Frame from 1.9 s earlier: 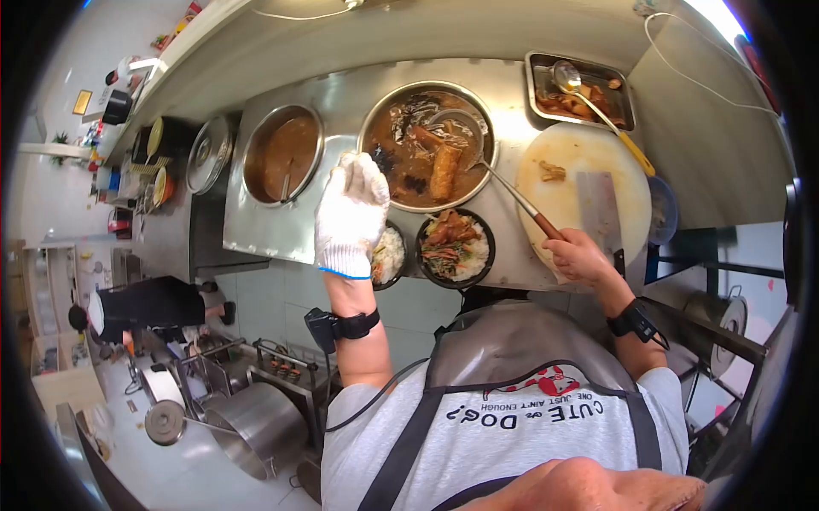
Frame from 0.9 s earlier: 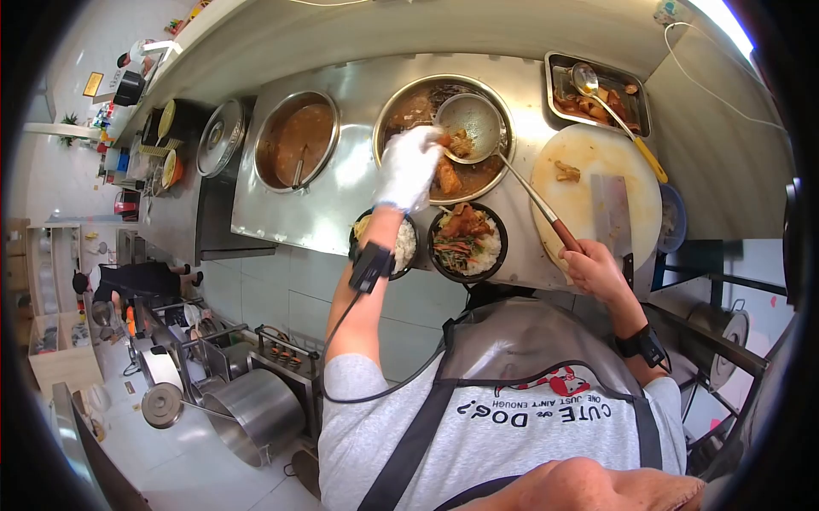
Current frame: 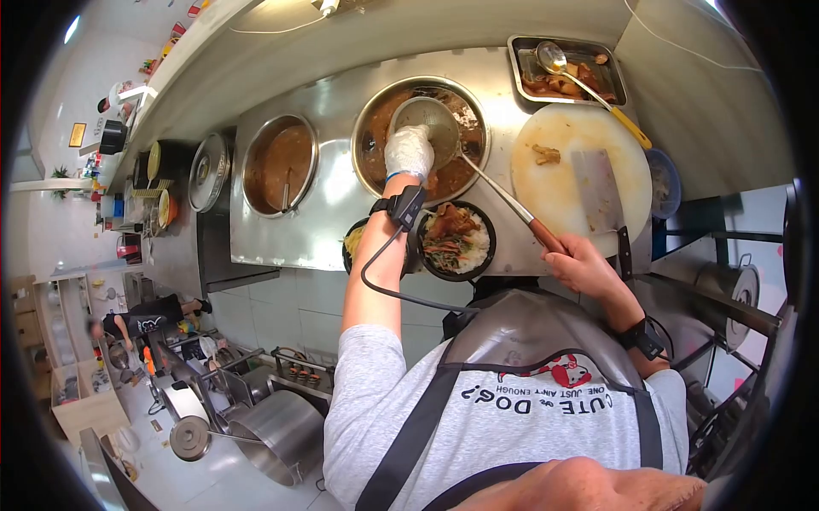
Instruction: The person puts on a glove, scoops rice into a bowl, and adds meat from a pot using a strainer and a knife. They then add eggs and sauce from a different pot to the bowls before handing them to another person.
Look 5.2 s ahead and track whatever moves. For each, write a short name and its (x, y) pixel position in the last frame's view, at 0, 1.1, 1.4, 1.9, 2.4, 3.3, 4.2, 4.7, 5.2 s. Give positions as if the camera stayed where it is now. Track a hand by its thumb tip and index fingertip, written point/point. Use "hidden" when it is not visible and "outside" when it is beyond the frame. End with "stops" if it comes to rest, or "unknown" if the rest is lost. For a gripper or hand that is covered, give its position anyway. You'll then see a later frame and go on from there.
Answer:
black-handled cleaver: (600, 197) (600, 197) (600, 197) (598, 197) (605, 177) (598, 201) (597, 204) (599, 212) (629, 183)
piece of braised meat: hidden (399, 111) (495, 130) (540, 155) (574, 178) (572, 189) (574, 190) (580, 187) (586, 184)
left hand: (420, 141)/(425, 135) (392, 111)/(396, 100) (503, 145)/(505, 130) (571, 196)/(577, 186) (578, 182)/(571, 177) (571, 200)/(572, 197) (569, 199)/(575, 193) (570, 206)/(575, 198) (589, 191)/(590, 179)
right hand: (547, 256)/(549, 260) (510, 243)/(514, 247) (568, 227)/(572, 216) (622, 237)/(632, 233) (640, 222)/(641, 223) (636, 237)/(641, 233) (631, 235)/(637, 234) (632, 241)/(634, 249) (652, 230)/(651, 240)

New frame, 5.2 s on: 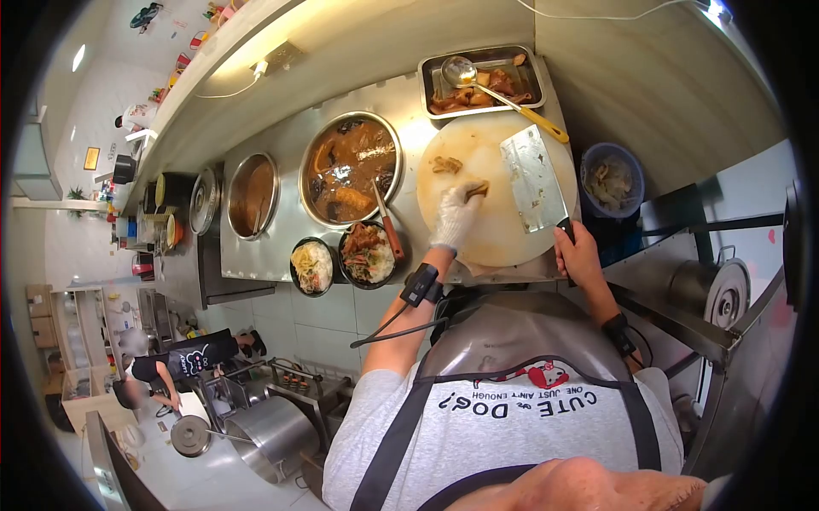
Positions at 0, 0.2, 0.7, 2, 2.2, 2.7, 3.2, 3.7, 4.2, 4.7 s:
black-handled cleaver: (535, 183) (536, 184) (524, 201) (509, 202) (510, 202) (484, 216) (466, 207) (450, 203) (443, 206) (438, 211)
piece of braised meat: (476, 190) (498, 197) (485, 214) (470, 214) (468, 214) (464, 224) stops
left hand: (479, 197)/(482, 185) (494, 200)/(493, 196) (481, 228)/(486, 221) (485, 232)/(480, 212) (479, 235)/(473, 213) (473, 248)/(469, 232) (460, 248)/(466, 232) (457, 251)/(463, 240) (453, 251)/(456, 244) (453, 252)/(456, 247)
right hand: (556, 230)/(558, 240) (556, 231)/(560, 239) (550, 246)/(561, 238) (533, 242)/(548, 239) (534, 244)/(549, 241) (517, 252)/(532, 247) (498, 246)/(514, 242) (484, 242)/(500, 238) (477, 240)/(493, 237) (473, 245)/(490, 242)

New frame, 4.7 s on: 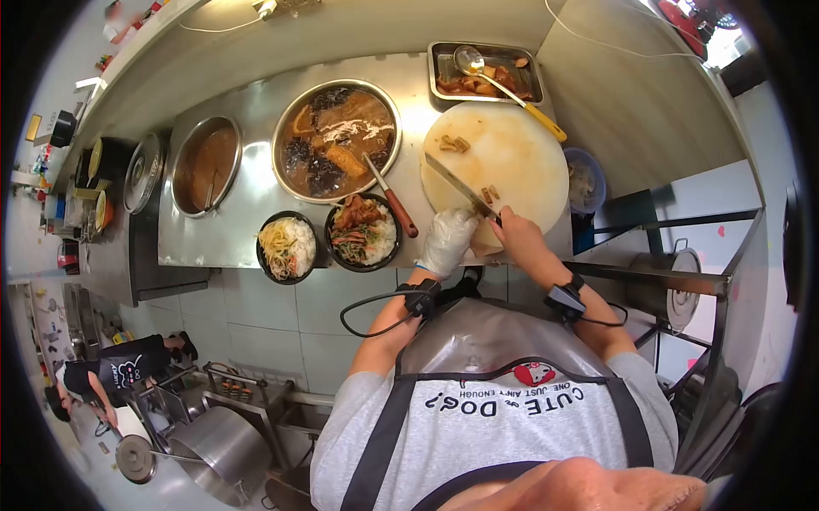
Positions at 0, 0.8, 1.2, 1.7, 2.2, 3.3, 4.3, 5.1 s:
black-handled cleaver: (459, 187) (461, 186) (461, 188) (458, 189) (461, 182) (480, 172) (521, 163) (548, 196)
small bunch of meat slices: (454, 144) (454, 144) (454, 144) (454, 144) (454, 144) hidden (458, 145) (501, 187)
left hand: (469, 229)/(473, 224) (469, 230)/(472, 227) (466, 235)/(471, 229) (474, 234)/(479, 226) (470, 227)/(472, 222) (469, 237)/(467, 237) (449, 140)/(450, 137) (500, 178)/(512, 173)
right hand: (491, 223)/(507, 221) (491, 224)/(507, 222) (492, 227)/(508, 227) (488, 231)/(504, 229) (489, 221)/(506, 219) (506, 219)/(521, 219) (534, 212)/(543, 216) (554, 238)/(564, 243)

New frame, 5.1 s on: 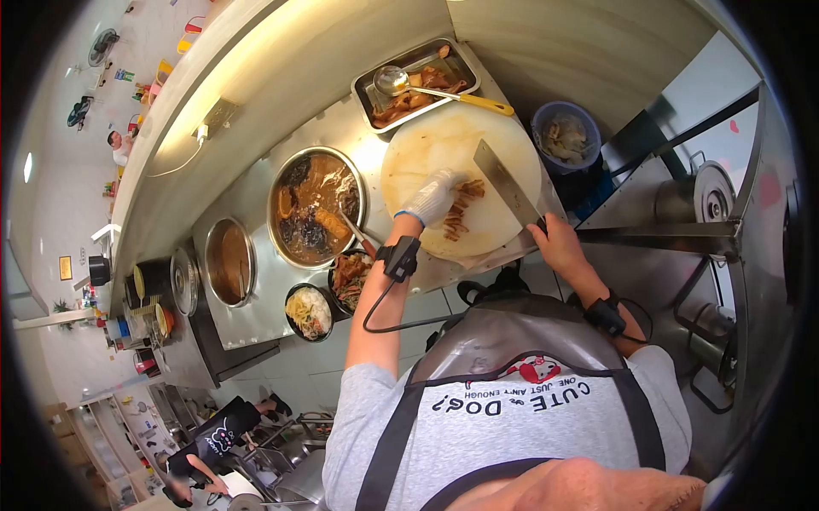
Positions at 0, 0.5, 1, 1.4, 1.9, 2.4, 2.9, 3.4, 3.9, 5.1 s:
black-handled cleaver: (508, 187) (485, 205) (507, 217) (513, 229) (508, 234) (501, 220) (515, 227) (498, 248) (516, 239) (407, 247)
small bunch of meat slices: (470, 190) (463, 198) (462, 199) (462, 200) (460, 204) (459, 201) (462, 201) (459, 203) (460, 202) hidden
left hand: (453, 191)/(464, 178) (450, 233)/(442, 217) (446, 195)/(444, 189) (449, 193)/(454, 188) (461, 228)/(455, 209) (462, 226)/(450, 206) (468, 224)/(451, 202) (447, 244)/(437, 222) (458, 236)/(446, 211) (380, 253)/(347, 240)
right hand: (529, 228)/(545, 227) (515, 245)/(530, 238) (529, 257)/(545, 257) (532, 270)/(543, 275) (525, 275)/(537, 280) (521, 265)/(536, 264) (525, 267)/(526, 277) (519, 291)/(534, 288) (526, 282)/(530, 291) (440, 286)/(448, 292)

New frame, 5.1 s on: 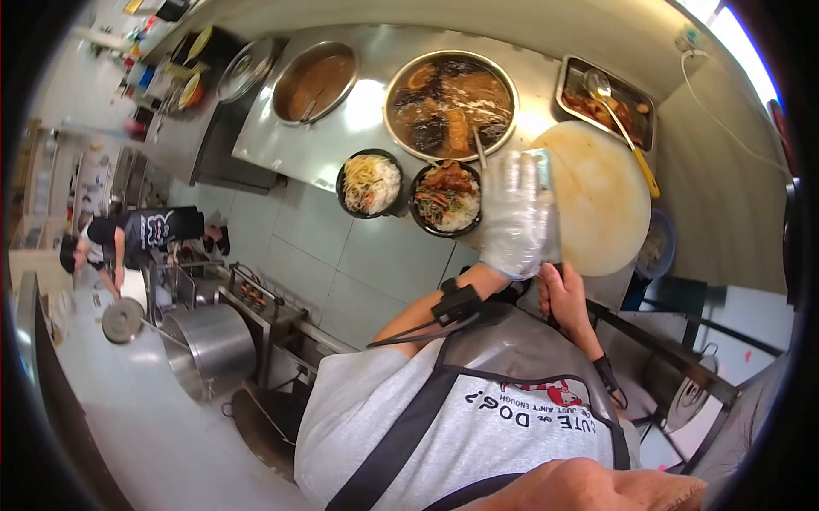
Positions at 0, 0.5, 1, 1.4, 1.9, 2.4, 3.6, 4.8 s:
black-handled cleaver: (548, 212) (460, 197) (479, 198) (523, 162) (563, 151) (587, 182) (596, 199) (596, 201)
piece of braised meat: hidden hidden hidden hidden (439, 206) (455, 206) (444, 207) (444, 207)
left hand: (547, 199)/(529, 162) (441, 190)/(414, 182) (439, 184)/(413, 187) (449, 173)/(411, 179) (415, 208)/(407, 198) (442, 210)/(444, 198) (423, 214)/(419, 200) (391, 196)/(395, 186)
right hand: (547, 265)/(545, 275) (491, 228)/(504, 238) (510, 216)/(521, 225) (559, 200)/(563, 210) (588, 184)/(589, 197) (603, 217)/(602, 229) (604, 239)/(608, 244) (551, 240)/(556, 224)

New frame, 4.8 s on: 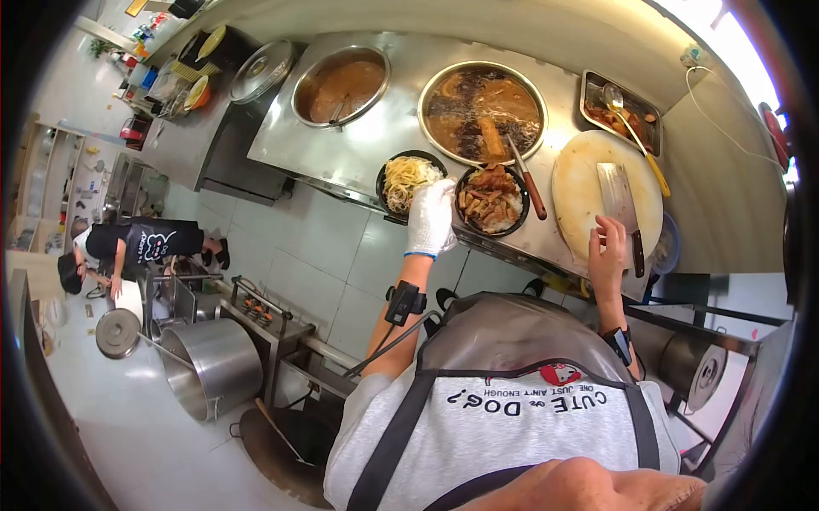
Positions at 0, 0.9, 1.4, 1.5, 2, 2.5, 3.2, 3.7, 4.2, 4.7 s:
steel-handled strainer: (339, 109) (339, 109) (339, 109) (336, 104) (336, 96) (315, 107) (319, 124) (328, 120) (324, 119) (319, 118)
left hand: (449, 194)/(451, 184) (233, 101)/(252, 88) (236, 92)/(248, 85) (233, 92)/(244, 85) (265, 61)/(277, 61) (318, 82)/(324, 78) (326, 83)/(331, 81) (393, 154)/(410, 151) (354, 96)/(368, 88) (338, 94)/(339, 91)
right hand: (597, 233)/(601, 218) (352, 162)/(349, 168) (326, 118)/(327, 127) (325, 113)/(324, 124) (327, 108)/(323, 118) (308, 126)/(306, 138) (312, 141)/(309, 154) (319, 143)/(317, 152) (327, 141)/(324, 150) (313, 135)/(308, 149)

